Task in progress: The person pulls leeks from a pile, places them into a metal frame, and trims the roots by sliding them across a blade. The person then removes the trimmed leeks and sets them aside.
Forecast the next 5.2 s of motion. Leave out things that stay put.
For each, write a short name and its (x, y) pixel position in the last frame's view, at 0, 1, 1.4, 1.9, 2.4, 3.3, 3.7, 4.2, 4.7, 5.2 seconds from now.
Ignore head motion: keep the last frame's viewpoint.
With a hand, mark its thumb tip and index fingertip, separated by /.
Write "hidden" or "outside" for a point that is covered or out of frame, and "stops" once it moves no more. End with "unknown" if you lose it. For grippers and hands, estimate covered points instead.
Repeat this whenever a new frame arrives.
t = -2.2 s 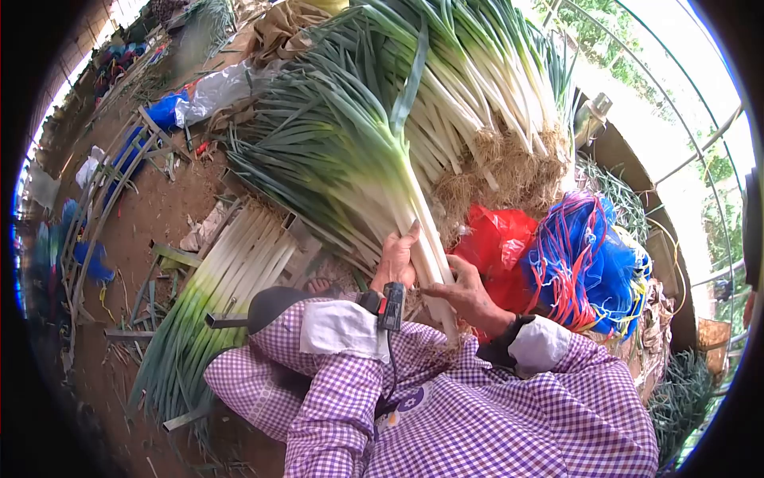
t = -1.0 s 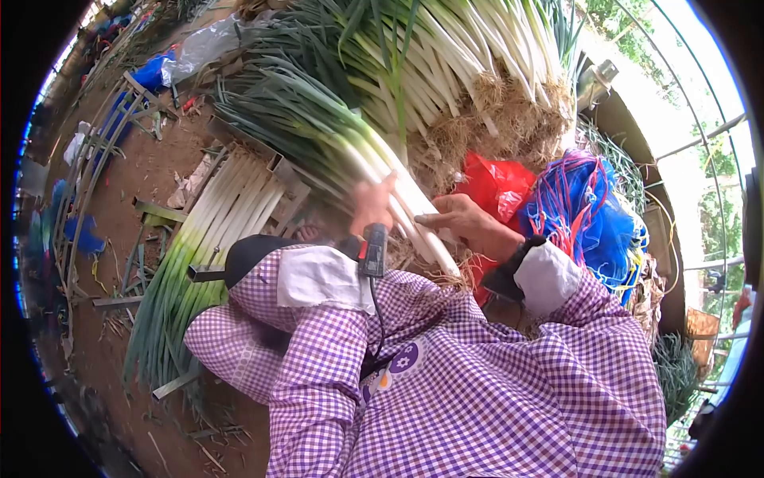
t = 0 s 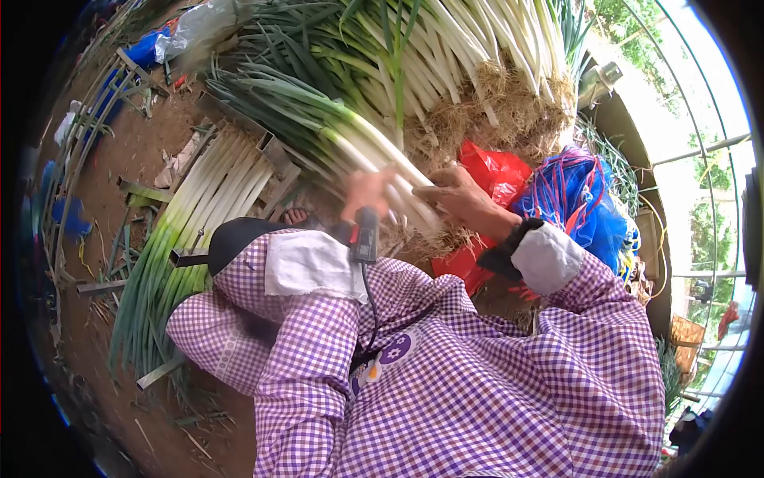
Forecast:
small bunch of leeks: (346, 128) (351, 138) (352, 138) (369, 151) (350, 135) (67, 238) (112, 303) (167, 236) (173, 237) (175, 229)
left hand: (389, 164)/(387, 165) (396, 177)/(384, 172) (393, 171)/(385, 171) (336, 154)/(355, 145) (297, 136)/(333, 123) unknown
right hand: (419, 192)/(426, 201) (411, 220)/(413, 206) (407, 218)/(408, 210) (447, 277)/(444, 261) (462, 270)/(460, 239) (135, 190)/(129, 164) (132, 219)/(120, 216) (194, 159)/(186, 155) (199, 150)/(190, 149) (204, 147)/(199, 144)

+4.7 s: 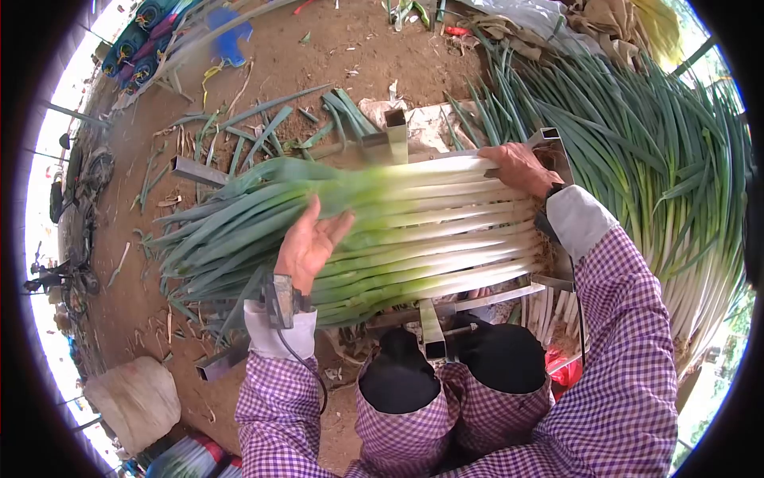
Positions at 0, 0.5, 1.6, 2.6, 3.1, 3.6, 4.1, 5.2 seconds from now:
small bunch of leeks: (346, 186) (363, 186) (367, 192) (379, 192) (396, 183) stops
left hand: (310, 195)/(332, 202) (365, 223)/(355, 184) (341, 233)/(332, 198) (353, 225)/(333, 197) (315, 256)/(290, 211) (273, 278)/(252, 230) (361, 216)/(350, 182) (345, 233)/(339, 191)
right hand: (490, 172)/(481, 158) (492, 171)/(489, 160) (494, 194)/(496, 178) (480, 183)/(481, 168) (471, 181)/(465, 153) (472, 175)/(471, 160) (464, 173)/(470, 160) (580, 355)/(584, 355)

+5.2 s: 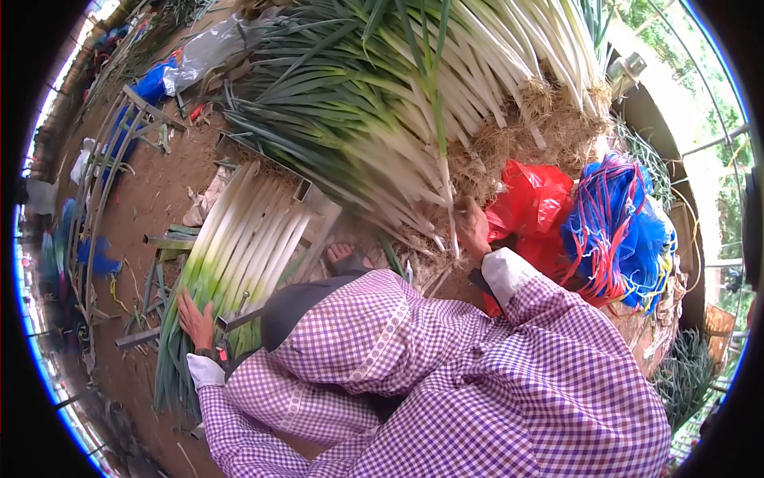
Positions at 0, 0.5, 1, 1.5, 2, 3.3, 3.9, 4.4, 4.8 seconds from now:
large bunch of leeks: (364, 185) (364, 185) (364, 185) (349, 173) (351, 184) (322, 133) (296, 158) (327, 150) (338, 174)
left hand: (206, 306)/(181, 289) (181, 305)/(159, 288) (263, 258)/(242, 224) (270, 257)/(246, 223) (284, 264)/(260, 228) (280, 282)/(263, 246) (274, 276)/(257, 246) (275, 285)/(263, 252) (278, 287)/(266, 253)
right hand: (449, 211)/(459, 206) (437, 229)/(450, 218) (421, 221)/(424, 213) (399, 224)/(404, 217) (404, 228)/(405, 215) (368, 190)/(379, 178) (345, 194)/(345, 188) (379, 196)/(380, 179) (384, 210)/(390, 196)

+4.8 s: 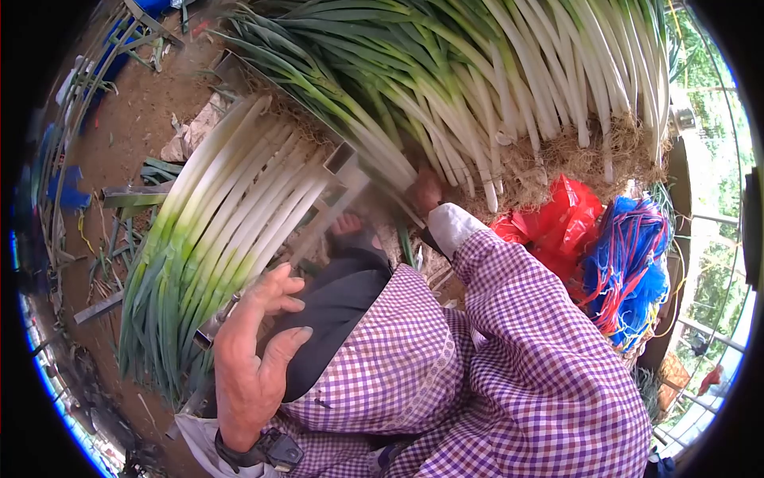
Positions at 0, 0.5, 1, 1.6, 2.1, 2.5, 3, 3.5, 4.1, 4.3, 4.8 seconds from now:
large bunch of leeks: (355, 125) (350, 120) (353, 128) (357, 145) (360, 146) (359, 150) (365, 149) (365, 149) (382, 157) (398, 172) (566, 387)
left hand: (305, 332)/(282, 267) (305, 335)/(287, 267) (306, 330)/(284, 261) (313, 329)/(293, 264) (317, 328)/(296, 263) (317, 328)/(297, 265) (317, 330)/(301, 274) (318, 331)/(301, 273) (308, 331)/(294, 262) (303, 327)/(289, 261) (483, 302)/(460, 263)
right hand: (407, 184)/(417, 169) (398, 194)/(409, 179) (414, 211)/(422, 194) (407, 220)/(418, 210) (412, 209)/(417, 201) (405, 222)/(410, 208) (418, 225)/(412, 215) (420, 226)/(414, 220) (432, 232)/(431, 215) (456, 242)/(455, 214) (541, 308)/(526, 275)

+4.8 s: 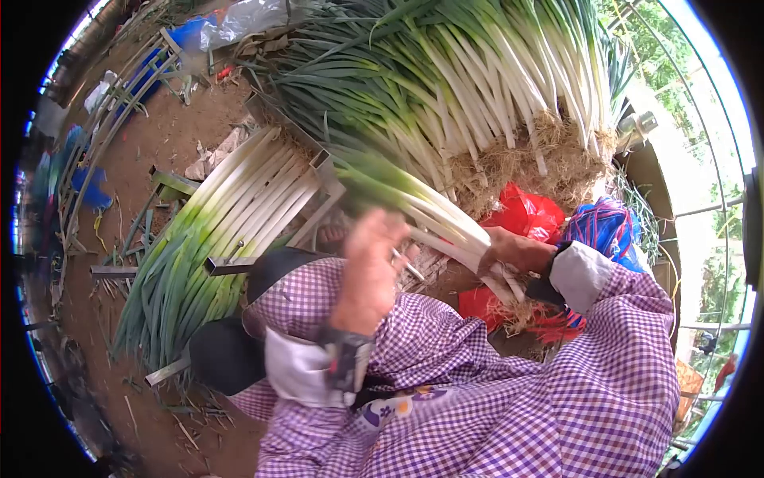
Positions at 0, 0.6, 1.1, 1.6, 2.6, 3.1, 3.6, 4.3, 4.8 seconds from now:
large bunch of leeks: (400, 194) (457, 256) (493, 227) (204, 114) (203, 248) (191, 251) (194, 258) (185, 247) (178, 242)
left hand: (391, 214)/(387, 208) (428, 243)/(457, 236) (494, 228)/(513, 204) unknown
right hand: (480, 271)/(466, 247) (546, 388)/(534, 345) (566, 400)/(575, 348) (526, 343)/(508, 242) (278, 165)/(266, 161) (228, 169)/(233, 165) (234, 166)/(234, 160) (240, 159)/(233, 154) (233, 147)/(227, 143)

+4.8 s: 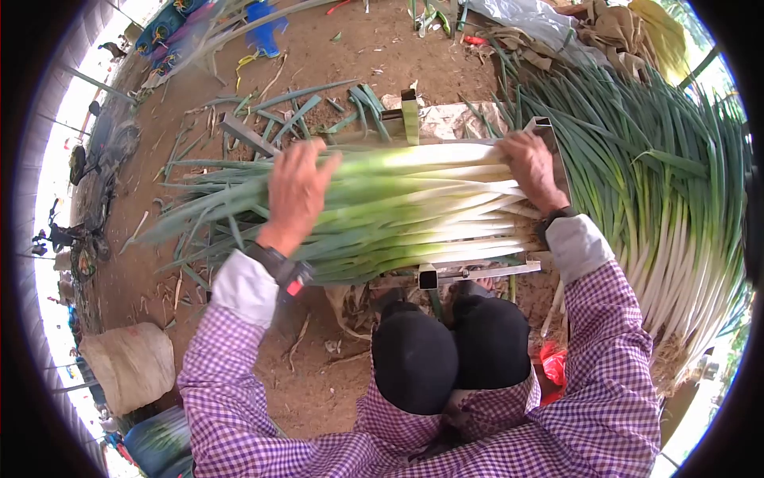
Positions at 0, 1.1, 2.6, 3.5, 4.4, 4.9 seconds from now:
large bunch of leeks: (358, 177) (379, 181) (381, 170) stops
single leek: hidden hidden hidden (508, 272) (687, 237) (383, 164)
left hand: (326, 181)/(336, 155) (336, 207)/(339, 147) (358, 185)/(343, 153) (365, 178)/(354, 152) stops
right hand: (503, 156)/(501, 147) (461, 215)/(461, 155) (452, 205)/(466, 159) (511, 326)/(516, 324) (678, 323)/(679, 310) (483, 201)/(475, 185)

